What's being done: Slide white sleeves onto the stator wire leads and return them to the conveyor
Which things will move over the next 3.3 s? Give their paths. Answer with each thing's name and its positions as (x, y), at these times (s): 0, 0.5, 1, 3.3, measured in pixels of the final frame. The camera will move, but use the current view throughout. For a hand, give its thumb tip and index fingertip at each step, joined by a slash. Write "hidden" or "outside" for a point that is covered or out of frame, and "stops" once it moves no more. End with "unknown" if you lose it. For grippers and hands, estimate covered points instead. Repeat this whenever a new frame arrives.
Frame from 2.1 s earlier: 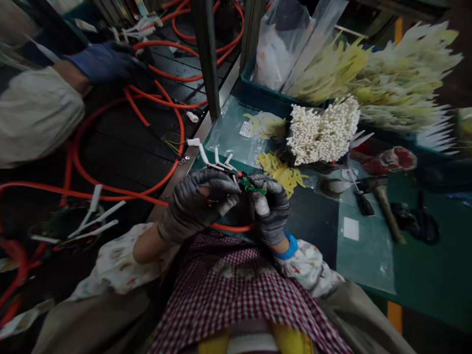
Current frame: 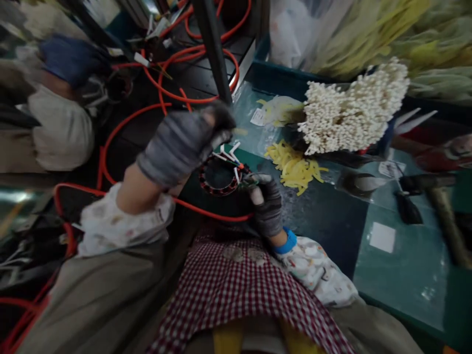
motor stator with white-sleeved leads and orange cable: (221, 175) (218, 177) (218, 177) (228, 200)
left hand: (231, 130)/(232, 126) (207, 193)/(223, 194) (201, 193)/(217, 192) (229, 222)/(220, 181)
right hand: (248, 184)/(249, 181) (254, 181)/(253, 182) (251, 181)/(252, 184) (231, 211)/(223, 208)

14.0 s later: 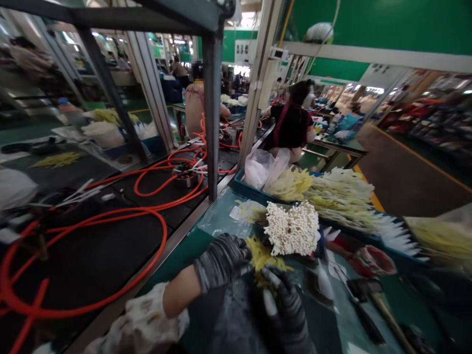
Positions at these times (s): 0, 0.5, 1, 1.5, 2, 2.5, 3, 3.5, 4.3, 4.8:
left hand: (249, 266)/(244, 261) (239, 259)/(239, 261) unknown

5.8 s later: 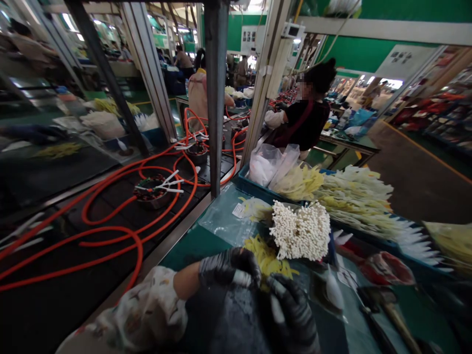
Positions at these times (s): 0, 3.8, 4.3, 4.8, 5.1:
motor stator with white-sleeved leads and orange cable: (197, 152) (193, 255) (200, 275) (191, 283) (197, 276)
left hand: (253, 287)/(255, 282) (198, 267)/(191, 258) (190, 291)/(196, 288) unknown
right hand: (277, 293)/(267, 282) (268, 298)/(254, 289) (254, 293)/(243, 278) (230, 265)/(226, 252) (241, 295)/(242, 273)

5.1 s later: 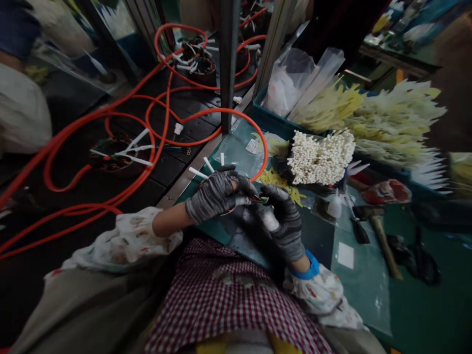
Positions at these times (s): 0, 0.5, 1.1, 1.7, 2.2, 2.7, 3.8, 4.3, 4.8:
motor stator with white-sleeved leads and orange cable: (223, 194) (219, 192) (226, 192) (231, 199) (223, 195) (222, 196) (219, 196) (223, 213) (225, 216)
left hand: (250, 197)/(251, 196) (253, 202)/(250, 200) (265, 172)/(266, 170) (281, 163)/(277, 166) (212, 197)/(217, 195) (209, 213)/(218, 209) (214, 209)/(226, 173) (217, 231)/(224, 203) (211, 232)/(222, 208)
right hand: (262, 206)/(263, 192) (261, 198)/(263, 199) (248, 205)/(241, 202) (239, 211)/(234, 206) (267, 202)/(257, 192) (249, 206)/(252, 190) (212, 210)/(215, 204) (219, 228)/(214, 229) (220, 234)/(211, 231)

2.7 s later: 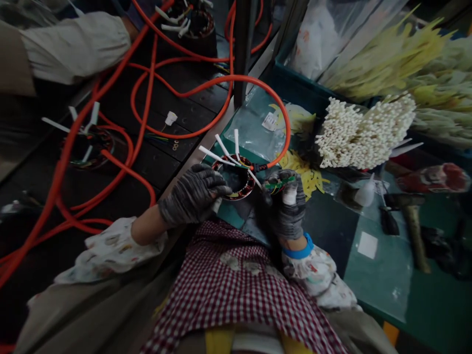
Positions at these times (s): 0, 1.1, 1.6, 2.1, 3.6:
motor stator with white-sleeved leads and orange cable: (235, 180) (231, 179) (235, 197) (238, 201) (242, 199)
left hand: (221, 198)/(230, 193) (225, 192)/(239, 153) (229, 217)/(238, 188) (223, 216)/(236, 193) (237, 217)/(243, 186)
right hand: (264, 191)/(269, 173) (223, 193)/(226, 187) (231, 213)/(226, 213) (232, 218)/(223, 215) unknown

